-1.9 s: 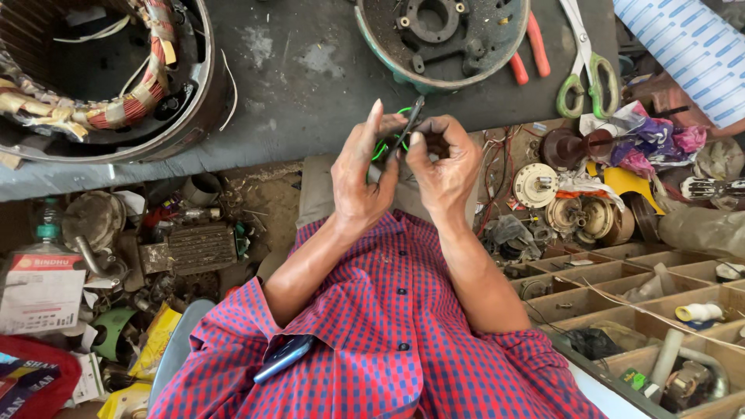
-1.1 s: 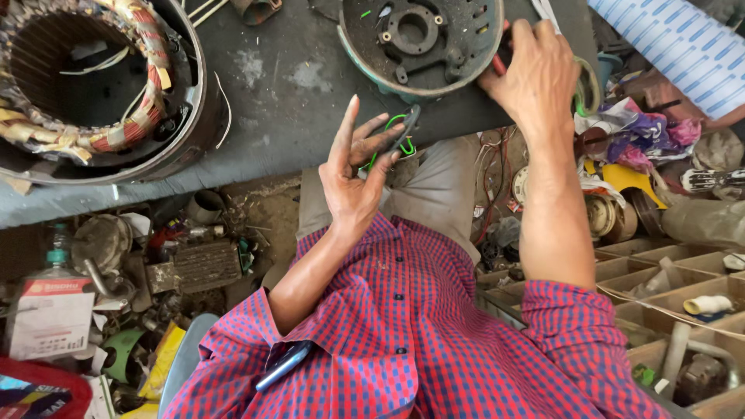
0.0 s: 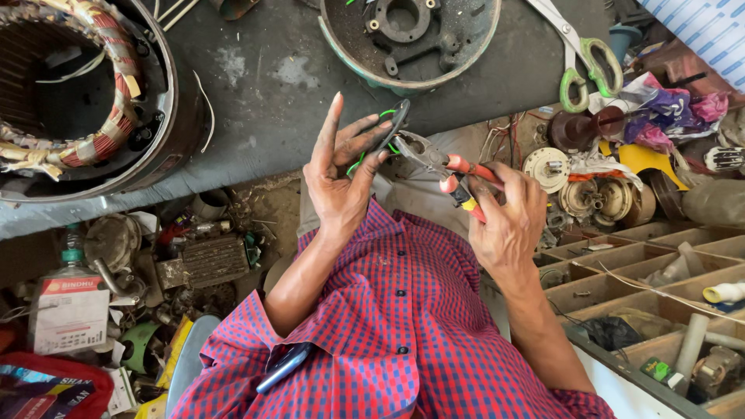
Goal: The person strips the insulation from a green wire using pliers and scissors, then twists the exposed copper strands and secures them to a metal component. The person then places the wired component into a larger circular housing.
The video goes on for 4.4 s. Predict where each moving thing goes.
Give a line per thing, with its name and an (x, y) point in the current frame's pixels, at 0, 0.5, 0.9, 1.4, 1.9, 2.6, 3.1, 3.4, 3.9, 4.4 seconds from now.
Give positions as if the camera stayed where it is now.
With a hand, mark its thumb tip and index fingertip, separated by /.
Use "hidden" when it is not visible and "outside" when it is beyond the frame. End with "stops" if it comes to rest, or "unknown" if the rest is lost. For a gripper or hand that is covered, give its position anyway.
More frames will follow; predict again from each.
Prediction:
green wire: (390, 147) (392, 146) (394, 147) (395, 144) (392, 144) (400, 142) (401, 141) stops
red-handled pliers: (448, 172) (446, 178) (445, 183) (441, 183) (436, 189) (455, 174) (450, 177) (448, 181) (438, 185) (440, 185)
right hand: (472, 199)/(474, 178) (466, 212)/(465, 192) (472, 223)/(457, 214) (479, 227)/(472, 233) (468, 233)/(446, 229) (475, 201)/(478, 175) (465, 208)/(469, 185) (460, 215)/(465, 191) (454, 223)/(451, 206) (448, 221)/(447, 197)

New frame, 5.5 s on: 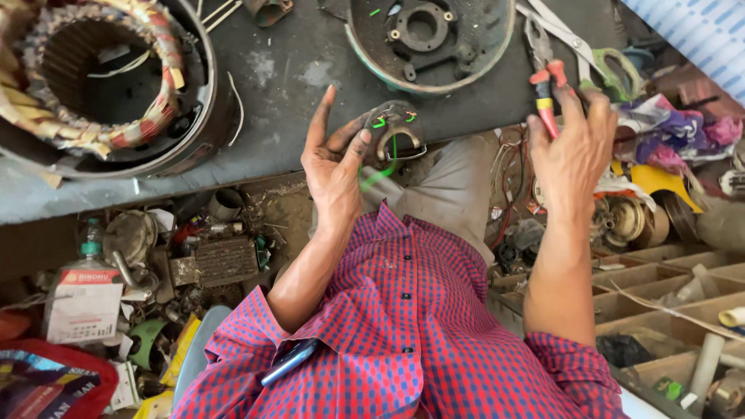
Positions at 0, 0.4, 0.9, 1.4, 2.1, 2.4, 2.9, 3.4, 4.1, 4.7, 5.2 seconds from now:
dark horseshoe-shaped switch plate: (392, 126) (381, 173) (405, 207) (408, 221) (407, 222) (411, 220) (417, 221) (417, 219) (418, 219) (414, 209) (405, 202)
green wire: (382, 172) (388, 215) (406, 246) (400, 256) (376, 182) (380, 191) (427, 242) (397, 201) (405, 199) (418, 236) (412, 230)
left hand: (369, 133)/(329, 89) (374, 160)/(342, 113) (407, 237)/(369, 160) (401, 228)/(377, 170) (397, 228)/(375, 172) (399, 228)/(381, 170) (403, 225)/(388, 171) (404, 226)/(386, 165) (406, 225)/(388, 166) (399, 216)/(381, 156) (390, 208)/(369, 147)
right hand: (534, 122)/(561, 90) (396, 163)/(389, 145) (415, 185)/(418, 174) (421, 214)/(425, 203) (430, 225)/(425, 210) (431, 222)/(433, 211) (430, 220)/(435, 201) (443, 218)/(437, 194) (440, 222)/(440, 194) (431, 212)/(430, 184) (421, 199)/(420, 176)

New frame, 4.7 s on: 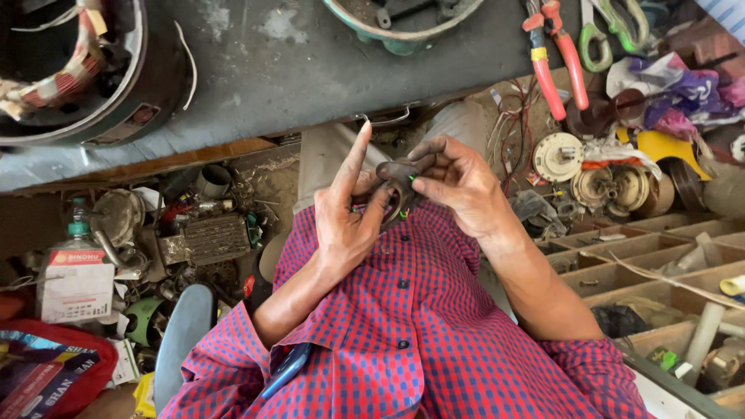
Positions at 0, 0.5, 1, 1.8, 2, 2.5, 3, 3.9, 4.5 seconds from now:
dark horseshoe-shaped switch plate: (399, 183) (390, 175) (392, 150) (408, 135) (373, 161) (346, 166) (362, 150) (296, 73) (299, 64)
green wire: (404, 212) (397, 206) (372, 153) (357, 135) (336, 139) (363, 179) (356, 197) (362, 160) (364, 153)
left hand: (384, 190)/(361, 123) (374, 182)/(349, 113) (375, 185)/(382, 157) (331, 179)/(321, 133) (350, 193)/(314, 123) (340, 173)/(342, 131) (358, 168)/(350, 124) (288, 94)/(301, 93) (280, 89)/(299, 82)
right hand: (419, 186)/(418, 156) (407, 172)/(407, 147) (408, 148)/(406, 122) (423, 142)/(423, 119) (384, 175)/(392, 155) (370, 186)/(351, 159) (389, 159)/(376, 142) (369, 200)/(367, 148) (378, 202)/(376, 176)

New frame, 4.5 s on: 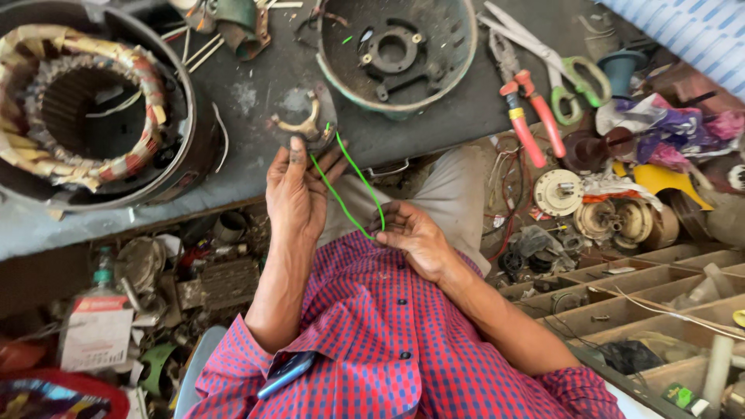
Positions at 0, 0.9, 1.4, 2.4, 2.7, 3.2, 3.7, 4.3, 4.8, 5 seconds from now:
dark horseshoe-shaped switch plate: (310, 122) (281, 106) (273, 103) (271, 112) (260, 159) stops
green wire: (365, 192) (355, 186) (353, 184) (358, 169) (339, 174) (339, 165) (335, 155) stops
green-handled scissors: (561, 66) (545, 64) (566, 105) (400, 227) (398, 231) (385, 228) (376, 212) (377, 211) (379, 218) (381, 218)
left hand: (294, 143)/(309, 136) (269, 126)/(286, 122) (262, 122)/(281, 117) (271, 127)/(286, 119) (297, 205)/(209, 176) (345, 209)/(341, 192) (335, 199)/(335, 199) (329, 201)/(334, 190) (331, 204)/(337, 201) (331, 205)/(336, 203)
right hand: (380, 235)/(377, 211) (548, 107)/(551, 66) (582, 148)/(594, 80) (415, 280)/(401, 229) (399, 277)/(394, 226) (383, 269)/(386, 219) (385, 239)/(378, 200) (392, 236)/(381, 196) (399, 244)/(386, 211) (395, 246)/(384, 210)

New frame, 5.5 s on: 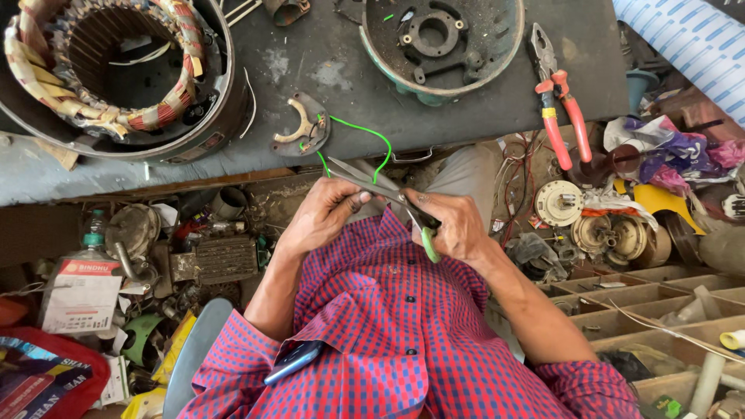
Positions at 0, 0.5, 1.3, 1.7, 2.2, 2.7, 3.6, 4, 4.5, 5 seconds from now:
green wire: (374, 135) (379, 138) (375, 149) (377, 150) (381, 151) (361, 144) (369, 146) (353, 142) stops
green-handled scissors: (404, 201) (407, 202) (404, 191) (405, 188) (408, 185) (422, 192) (398, 207) (448, 159) (433, 189) (432, 177)
left hand: (370, 195)/(378, 196) (374, 194)/(386, 198) (370, 189)/(374, 179) (373, 189)/(378, 187) (373, 181)/(374, 179) (374, 195)/(390, 189) (398, 207)/(409, 166) (406, 193)/(417, 164) (400, 179)/(409, 167) (396, 163)/(401, 154)
right hand: (416, 230)/(408, 189) (421, 221)/(410, 192) (415, 217)/(411, 175) (425, 210)/(412, 168) (434, 200)/(413, 161) (445, 229)/(408, 215) (398, 214)/(405, 182) (411, 185)/(438, 144) (419, 232)/(441, 178) (445, 208)/(442, 161)

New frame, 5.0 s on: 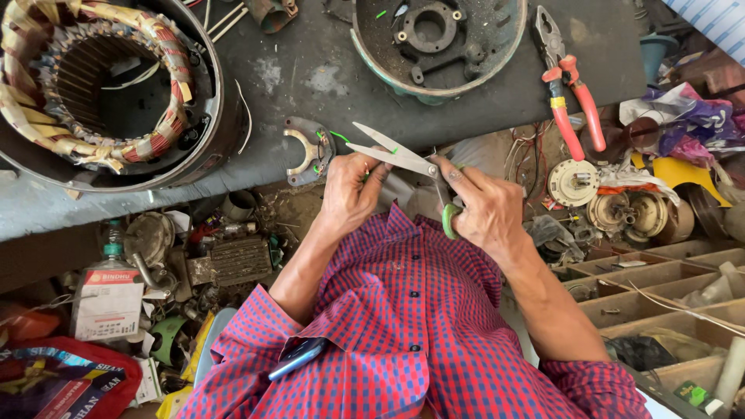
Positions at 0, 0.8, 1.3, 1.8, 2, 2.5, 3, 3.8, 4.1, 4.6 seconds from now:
dark horseshoe-shaped switch plate: (315, 152) (315, 152) (315, 152) (315, 152) (315, 152) (401, 120) (600, 15) outside outside outside
green wire: (342, 139) (349, 151) (347, 147) (349, 145) (345, 152) (375, 158) (518, 112) (535, 78) (542, 81) (519, 51)
green-handled scissors: (431, 171) (427, 190) (613, 75) (588, 11) stops
left hand: (389, 163)/(393, 154) (385, 181)/(400, 178) (390, 201)/(406, 175) (395, 199)/(410, 170) (393, 194)/(413, 173) (442, 267)/(460, 208) outside outside outside outside
right hand: (443, 205)/(436, 158) (471, 227)/(429, 205) (571, 103)/(676, 17) (442, 115)/(439, 86) (347, 161)/(322, 125) (399, 151)/(393, 95) (541, 87)/(594, 30) (563, 55)/(603, 8) (574, 56)/(620, 12) (545, 36)/outside

